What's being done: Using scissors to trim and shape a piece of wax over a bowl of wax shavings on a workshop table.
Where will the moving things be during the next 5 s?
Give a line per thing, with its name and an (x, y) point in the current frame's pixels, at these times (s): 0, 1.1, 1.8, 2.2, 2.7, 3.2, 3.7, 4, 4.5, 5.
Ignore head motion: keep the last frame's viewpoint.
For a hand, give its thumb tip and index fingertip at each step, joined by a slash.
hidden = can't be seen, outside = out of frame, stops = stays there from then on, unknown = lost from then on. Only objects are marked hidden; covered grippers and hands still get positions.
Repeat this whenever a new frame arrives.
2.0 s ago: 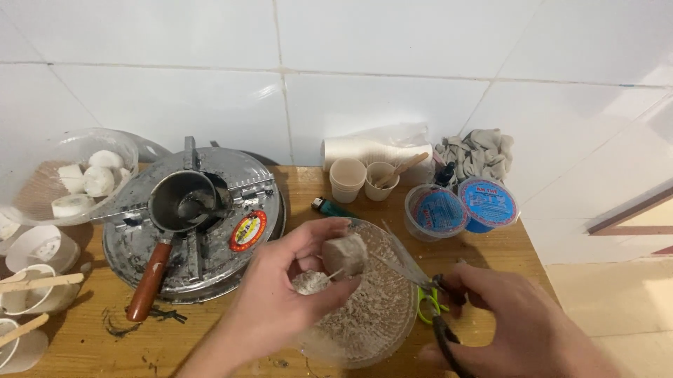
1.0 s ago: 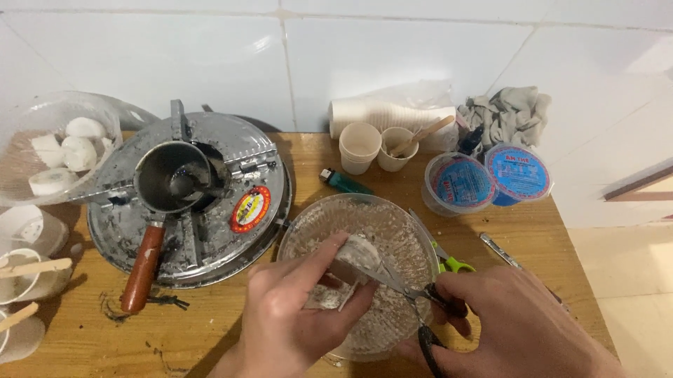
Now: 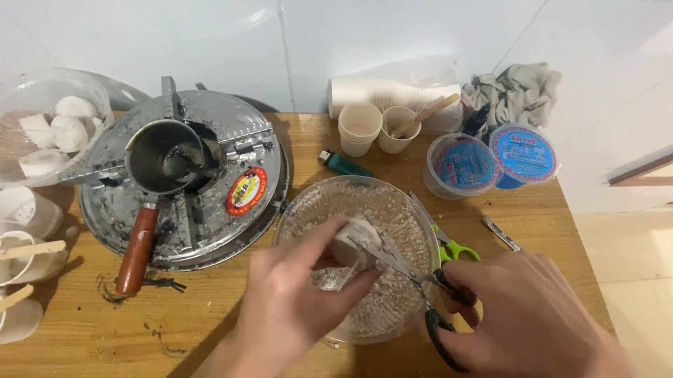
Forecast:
black-handled scissors: (419, 279) (415, 277) (413, 274) (439, 273) (439, 285) (412, 294) (414, 300) (407, 296) (418, 304) (412, 302)
greyish wax piece with wick: (356, 244) (346, 238) (353, 236) (344, 235) (351, 236) (357, 249) (348, 243) (354, 248) (341, 239) (347, 244)
left hand: (377, 272)/(355, 223) (361, 263)/(335, 222) (366, 263)/(344, 206) (365, 264)/(337, 210) (362, 261)/(341, 209) (366, 277)/(345, 221) (359, 262)/(333, 216) (364, 270)/(336, 219) (353, 259)/(325, 211) (363, 267)/(330, 215)
right hand: (435, 325)/(465, 315) (401, 314)/(463, 314) (388, 337)/(470, 308) (456, 304)/(462, 292) (417, 330)/(480, 331) (381, 343)/(450, 318) (388, 328)/(459, 338) (376, 343)/(457, 336) (390, 332)/(461, 343) (385, 330)/(460, 343)

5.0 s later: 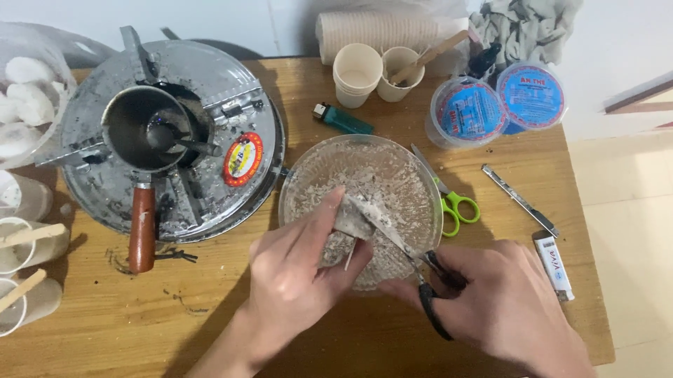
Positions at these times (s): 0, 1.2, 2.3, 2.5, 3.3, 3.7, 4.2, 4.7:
black-handled scissors: (416, 261) (414, 257) (410, 254) (409, 256) (411, 262) (410, 255) (424, 264) (431, 276)
greyish wax piece with wick: (354, 218) (353, 219) (363, 226) (356, 217) (357, 216) (370, 231) (363, 226) (378, 273)
left hand: (370, 236)/(336, 192) (371, 239)/(332, 193) (370, 240)/(342, 200) (369, 232)/(338, 191) (364, 230)/(338, 199) (371, 247)/(353, 217) (367, 241)/(350, 199) (380, 306)/(377, 257)
right hand: (391, 288)/(460, 296) (396, 279)/(461, 289) (385, 285)/(459, 289) (389, 282)/(457, 292) (384, 286)/(459, 294) (383, 285)/(458, 294) (394, 286)/(455, 296) (410, 319)/(473, 280)

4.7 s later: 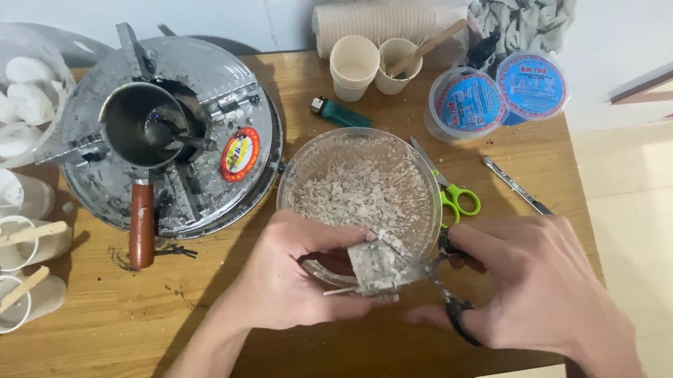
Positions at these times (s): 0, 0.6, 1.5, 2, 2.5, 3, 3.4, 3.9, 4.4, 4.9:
black-handled scissors: (430, 270) (438, 262) (424, 230) (409, 233) (406, 242) (407, 248) (403, 249) (400, 248) (400, 241) (394, 248)
greyish wax piece with wick: (375, 267) (368, 250) (378, 188) (352, 195) (366, 209) (360, 210) (352, 208) (353, 208) (355, 203) (349, 204)
left hand: (377, 300)/(375, 251) (381, 282)/(379, 228) (372, 201)/(380, 154) (324, 172)/(360, 189) (324, 169)/(364, 181) (327, 181)/(337, 247) (316, 177)/(329, 226) (315, 178)/(336, 245) (315, 180)/(342, 246) (308, 177)/(330, 238)
right hand: (410, 314)/(472, 274) (424, 282)/(498, 276) (398, 248)/(466, 259) (387, 251)/(455, 264) (382, 263)/(442, 255) (385, 263)/(448, 269) (382, 270)/(451, 273) (381, 268)/(444, 280) (380, 266)/(446, 271) (374, 276)/(436, 275)

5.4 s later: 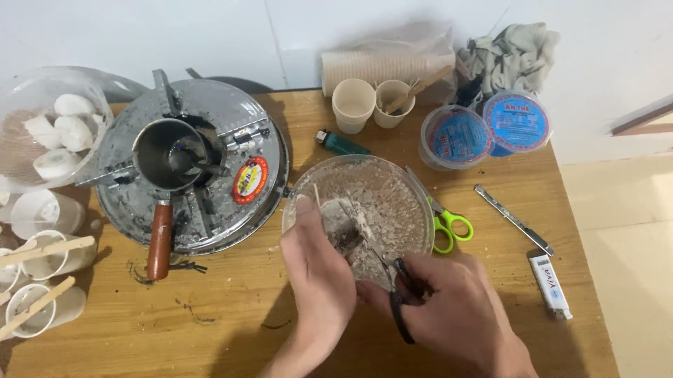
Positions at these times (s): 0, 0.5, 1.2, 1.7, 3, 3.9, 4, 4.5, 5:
black-handled scissors: (389, 270) (388, 267) (391, 263) (392, 253) (394, 258) (398, 253) (398, 253) (397, 254) (406, 247)
greyish wax piece with wick: (342, 224) (341, 220) (337, 210) (347, 210) (347, 212) (350, 211) (352, 213) (349, 210) (358, 222)
left hand: (304, 203)/(329, 262) (303, 201)/(348, 256) (302, 193)/(341, 229) (309, 189)/(328, 242) (309, 193)/(337, 254) (312, 189)/(371, 213) (315, 194)/(335, 252) (309, 186)/(334, 236) (336, 192)/(334, 254)
right hand: (367, 292)/(423, 306) (366, 282)/(423, 302) (368, 280)/(431, 295) (370, 273)/(434, 290) (371, 275)/(433, 295) (375, 279)/(436, 287) (373, 272)/(438, 286) (373, 280)/(437, 291) (383, 255)/(460, 274)

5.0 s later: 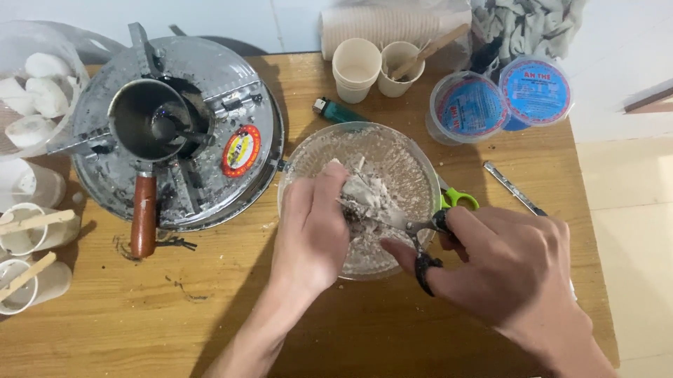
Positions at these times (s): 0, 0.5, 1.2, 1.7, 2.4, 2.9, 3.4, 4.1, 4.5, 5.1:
black-handled scissors: (411, 229) (422, 228) (413, 229) (409, 238) (401, 235) (407, 236) (407, 233) (403, 260) (403, 263) (403, 266)
greyish wax piece with wick: (361, 201) (362, 206) (354, 195) (359, 201) (357, 199) (343, 198) (360, 206) (349, 217) (347, 213) (345, 213)
left hand: (336, 167)/(334, 235) (341, 166)/(319, 224) (321, 170)/(317, 218) (333, 165)/(337, 235) (318, 172)/(324, 229) (301, 178)/(329, 202) (329, 179)/(349, 224) (311, 174)/(316, 239) (303, 168)/(311, 234) (304, 170)/(306, 239)
right hand: (386, 237)/(470, 258) (391, 245)/(458, 225) (390, 255)/(468, 258) (390, 261)/(461, 268) (376, 258)/(452, 266) (384, 265)/(455, 264) (382, 252)/(456, 269) (371, 300)/(440, 292) (371, 300)/(435, 300) (373, 300)/(435, 297)

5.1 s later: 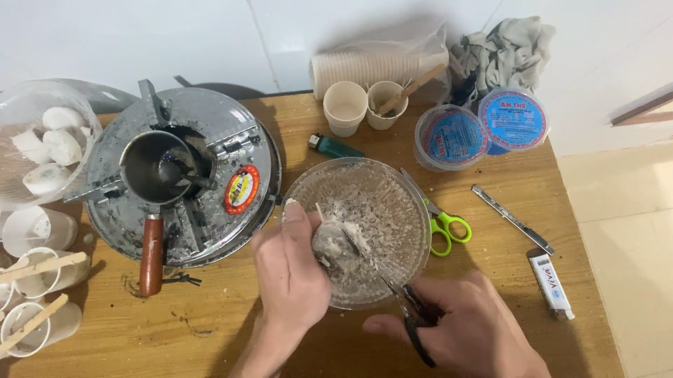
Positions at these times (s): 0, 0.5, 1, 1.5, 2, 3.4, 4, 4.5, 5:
black-handled scissors: (397, 293) (396, 287) (399, 293) (427, 288) (433, 285) (381, 252) stops
greyish wax piece with wick: (336, 247) (342, 247) (352, 254) (360, 257) (379, 303) hidden (346, 296) (333, 311) (318, 328)
left hand: (297, 209)/(302, 273) (305, 216)/(321, 271) (316, 225)/(344, 268) (331, 224)/(327, 280) (363, 271)/(324, 318) (344, 297)/(347, 306) (340, 290)/(330, 317) (312, 281)/(294, 326) (303, 281)/(281, 326)
right hand: (370, 327)/(430, 321) (370, 321)/(430, 320) (368, 337)/(432, 318) (396, 321)/(464, 321) (425, 297)/(465, 264) (301, 155)/(297, 146) (294, 158)/(307, 157) (319, 222)/(322, 223) (361, 246)/(359, 253)

